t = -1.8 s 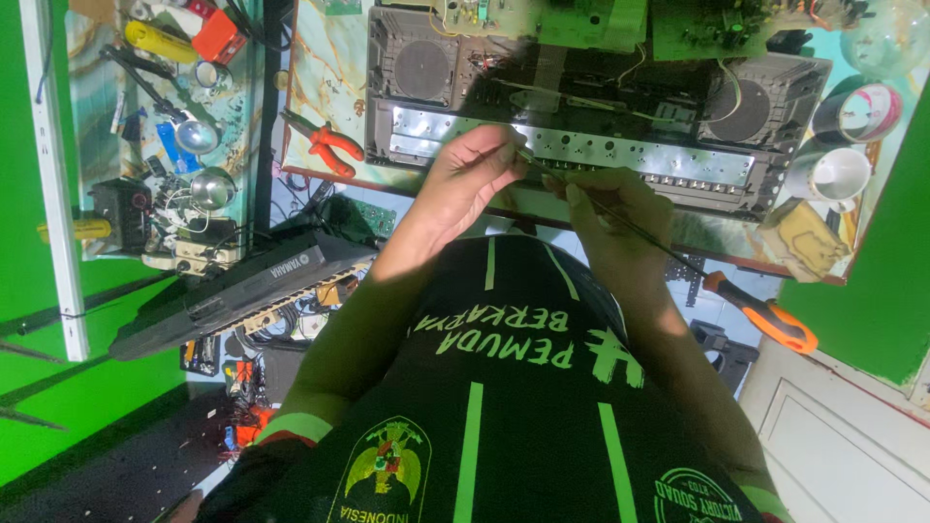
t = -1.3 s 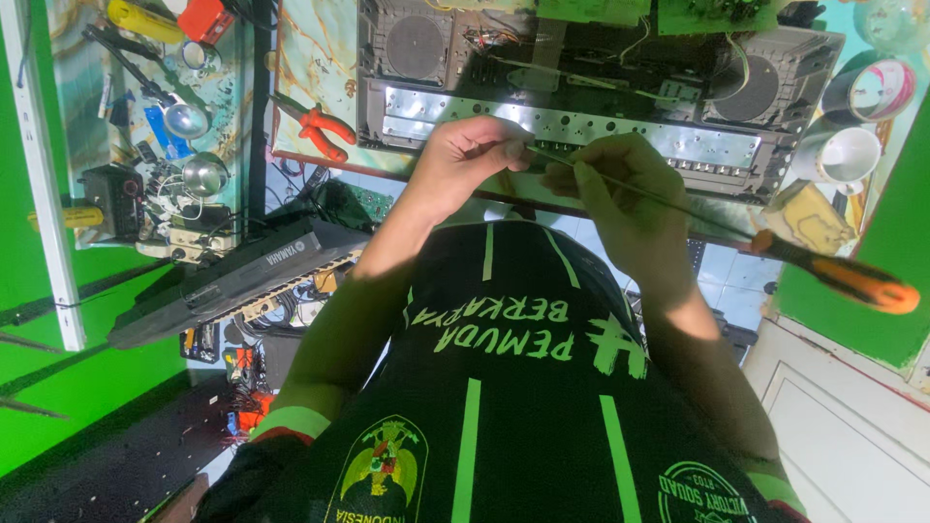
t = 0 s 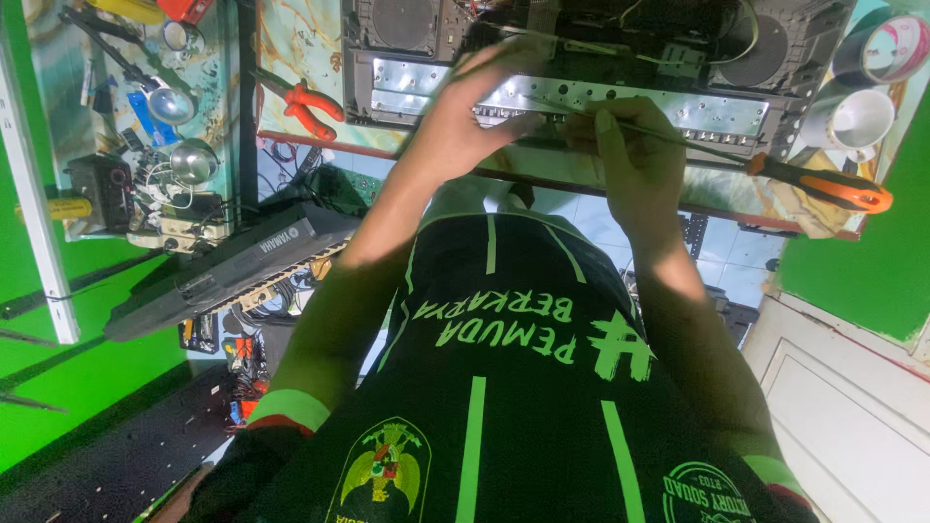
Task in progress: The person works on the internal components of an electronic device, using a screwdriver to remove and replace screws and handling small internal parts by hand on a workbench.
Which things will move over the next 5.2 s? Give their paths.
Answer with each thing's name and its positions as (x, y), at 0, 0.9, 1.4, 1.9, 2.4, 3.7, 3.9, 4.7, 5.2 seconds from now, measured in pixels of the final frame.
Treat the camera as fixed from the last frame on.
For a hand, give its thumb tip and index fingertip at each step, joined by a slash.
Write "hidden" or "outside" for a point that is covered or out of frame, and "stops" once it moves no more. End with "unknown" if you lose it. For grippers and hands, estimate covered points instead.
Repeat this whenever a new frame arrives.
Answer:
orange and black screwdriver: (741, 160) (647, 162) (638, 175) (640, 174) (622, 160) (562, 144) (557, 146) (531, 136) (525, 134)
left hand: (532, 121)/(534, 60) (511, 175)/(520, 122) (522, 178)/(535, 123) (528, 174)/(535, 115) (529, 173)/(531, 116) (566, 149)/(574, 116) (553, 151)/(564, 120) (522, 138)/(530, 118) (507, 143)/(526, 110)
right hand: (601, 119)/(591, 110) (563, 128)/(564, 121) (566, 134)/(570, 130) (566, 133)/(572, 134) (555, 126)/(557, 121) (549, 133)/(549, 115) (544, 136)/(541, 120) (539, 147)/(530, 108) (527, 151)/(511, 118)

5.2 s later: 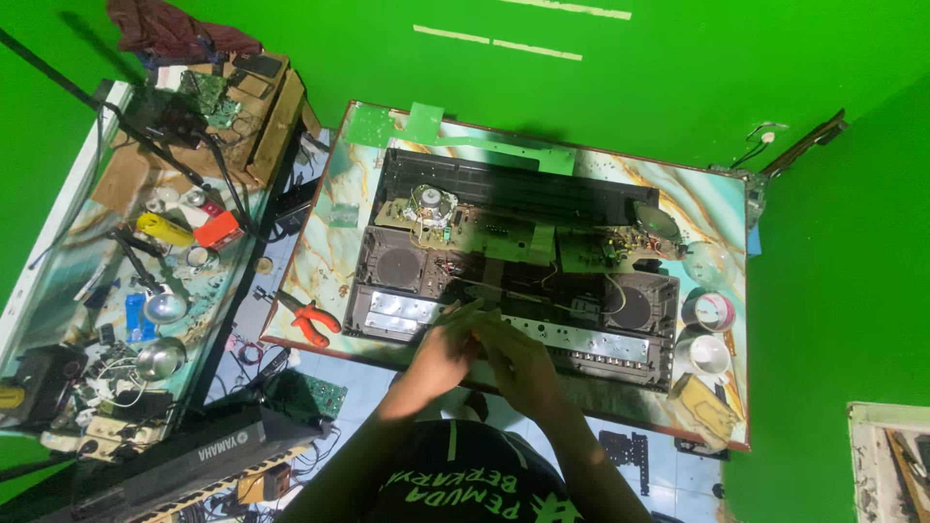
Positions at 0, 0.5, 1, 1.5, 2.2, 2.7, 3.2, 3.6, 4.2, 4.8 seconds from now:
orange and black screwdriver: (484, 334) (481, 333) (477, 333) (470, 345) (474, 340) (477, 336) (463, 342) (473, 344) (475, 337) (474, 334)
left hand: (471, 339)/(485, 319) (473, 342)/(491, 319) (466, 341)/(475, 309) (460, 355)/(474, 314) stops
right hand: (486, 342)/(476, 321) (472, 354)/(465, 333) (471, 344)/(478, 319) (468, 359)/(475, 336) (482, 355)/(475, 326) (471, 347)/(478, 323) (471, 347)/(467, 323) (462, 350)/(475, 332) (469, 349)/(480, 331) (468, 342)/(477, 325)

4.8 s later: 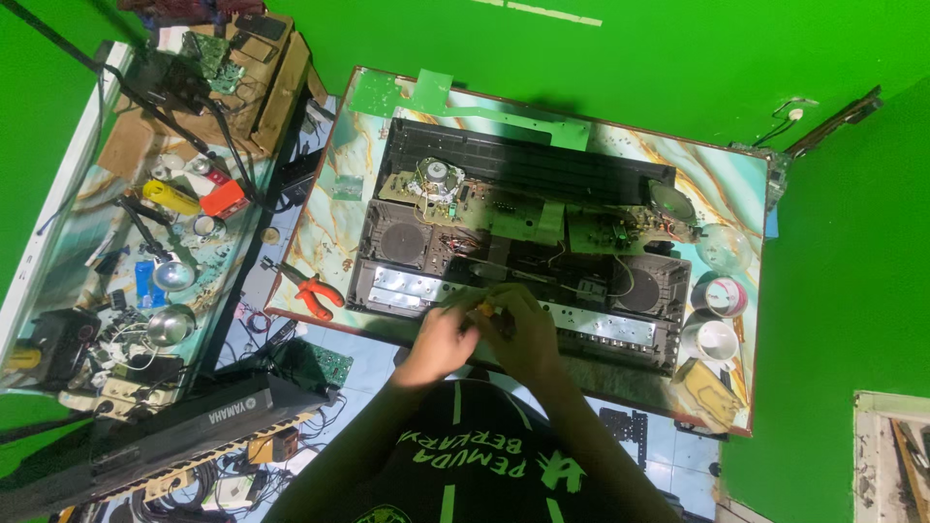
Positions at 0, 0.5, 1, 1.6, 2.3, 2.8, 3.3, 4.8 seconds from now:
orange and black screwdriver: (484, 311) (486, 313) (487, 314) (478, 314) (483, 320) (479, 315) (489, 314) (503, 299)
left hand: (472, 328)/(478, 294) (474, 324)/(483, 296) (475, 324)/(488, 297) (472, 328)/(478, 303) (471, 329)/(485, 302) (478, 320)/(489, 297) (487, 316)/(498, 295) (494, 315)/(502, 295)
right hand: (478, 319)/(487, 302) (479, 324)/(490, 300) (479, 322)/(487, 302) (482, 324)/(478, 301) (488, 318)/(483, 295) (494, 317)/(489, 295) (497, 315)/(494, 289) (496, 301)/(502, 289)

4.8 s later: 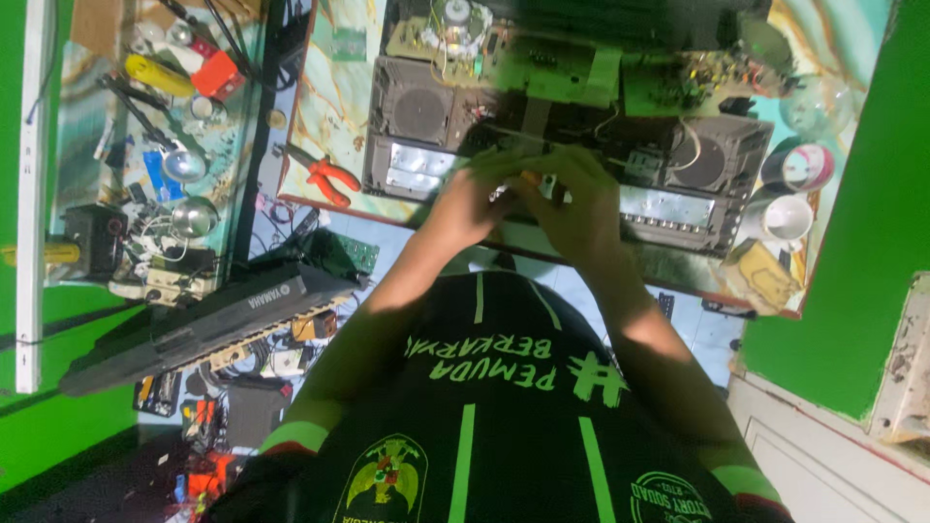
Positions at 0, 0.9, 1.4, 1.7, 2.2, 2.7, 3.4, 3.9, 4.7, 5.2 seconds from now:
orange and black screwdriver: (527, 179) (513, 179) (510, 176) (512, 176) (524, 185) (532, 187) (543, 190) (580, 179) (592, 180) (487, 170)
left hand: (516, 198)/(526, 173) (509, 188)/(522, 167) (503, 186)/(509, 170) (507, 186)/(513, 171) (512, 204)/(528, 190) (500, 218)/(520, 201) (540, 207)/(558, 164) (567, 193)/(581, 169) (585, 189)/(594, 176) (494, 185)/(501, 170)
right hand: (519, 182)/(527, 166) (521, 180)/(516, 158) (523, 180)/(512, 160) (508, 188)/(516, 173) (519, 197)/(516, 176) (512, 216)/(507, 189) (548, 199)/(549, 169) (572, 177)/(579, 160) (602, 185)/(625, 165) (521, 213)/(530, 204)

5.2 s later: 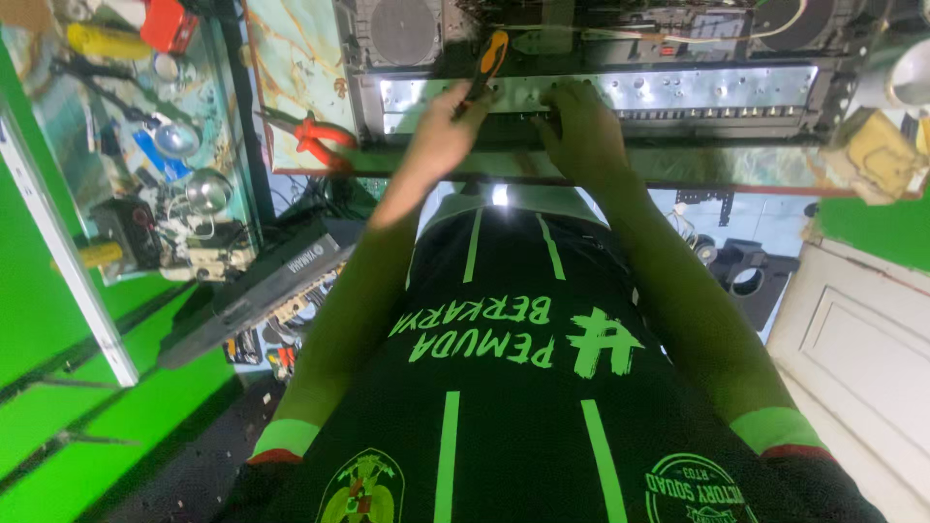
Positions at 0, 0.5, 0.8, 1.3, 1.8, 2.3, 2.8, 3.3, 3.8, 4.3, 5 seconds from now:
orange and black screwdriver: (481, 77) (495, 89) (502, 95) (506, 100) (506, 102) (508, 103) (517, 116) (492, 126) (451, 123) (439, 95) (455, 104)
left hand: (494, 95)/(500, 73) (497, 122)/(506, 103) (503, 125)/(509, 100) (505, 126)/(504, 109) (504, 128)/(503, 113) (505, 132)/(508, 119) (507, 140)/(516, 131) (487, 134)/(488, 144) (473, 136)/(467, 124) (451, 114)/(450, 104) (461, 121)/(459, 113)
right hand: (538, 121)/(549, 106) (527, 125)/(532, 102) (529, 126)/(531, 103) (532, 122)/(529, 109) (528, 122)/(529, 109) (528, 121)/(529, 108) (520, 130)/(521, 108) (534, 110)/(535, 123) (534, 111)/(541, 124) (494, 124)/(493, 115) (501, 128)/(500, 120)

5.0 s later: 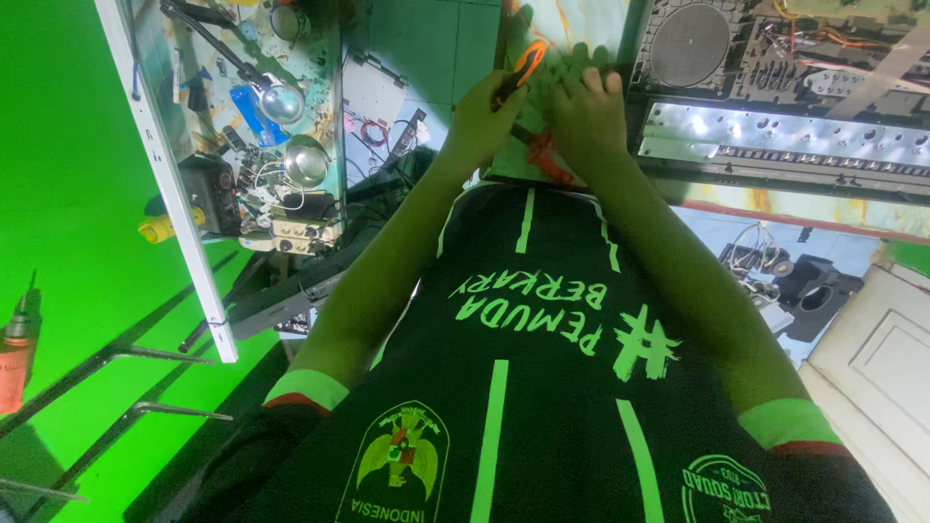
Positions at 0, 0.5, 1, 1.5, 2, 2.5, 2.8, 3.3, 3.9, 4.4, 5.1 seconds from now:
orange and black screwdriver: (516, 77) (513, 82) (514, 83) (526, 70) (565, 67) (584, 49) (591, 67) (593, 82) (616, 102) (624, 90) (604, 77)
small metal screw: hidden hidden hidden (600, 82) (608, 79) (626, 75) hidden hidden hidden hidden hidden
left hand: (520, 94)/(519, 88) (522, 95)/(520, 92) (520, 101)/(520, 94) (542, 82)/(542, 88) (577, 85)/(577, 80) (610, 89)/(602, 71) (612, 92)/(612, 92) (609, 100)/(591, 133) (637, 114)/(624, 127) (639, 105)/(621, 118) (616, 92)/(598, 119)
right hand: (559, 106)/(559, 98) (559, 104)/(560, 96) (559, 102)/(570, 108) (605, 75)/(603, 61) (612, 88)/(617, 71) (631, 87)/(629, 78) (632, 93)/(632, 87) (634, 94)/(641, 89) (649, 99)/(651, 93) (651, 105)/(653, 93) (633, 89)/(638, 81)

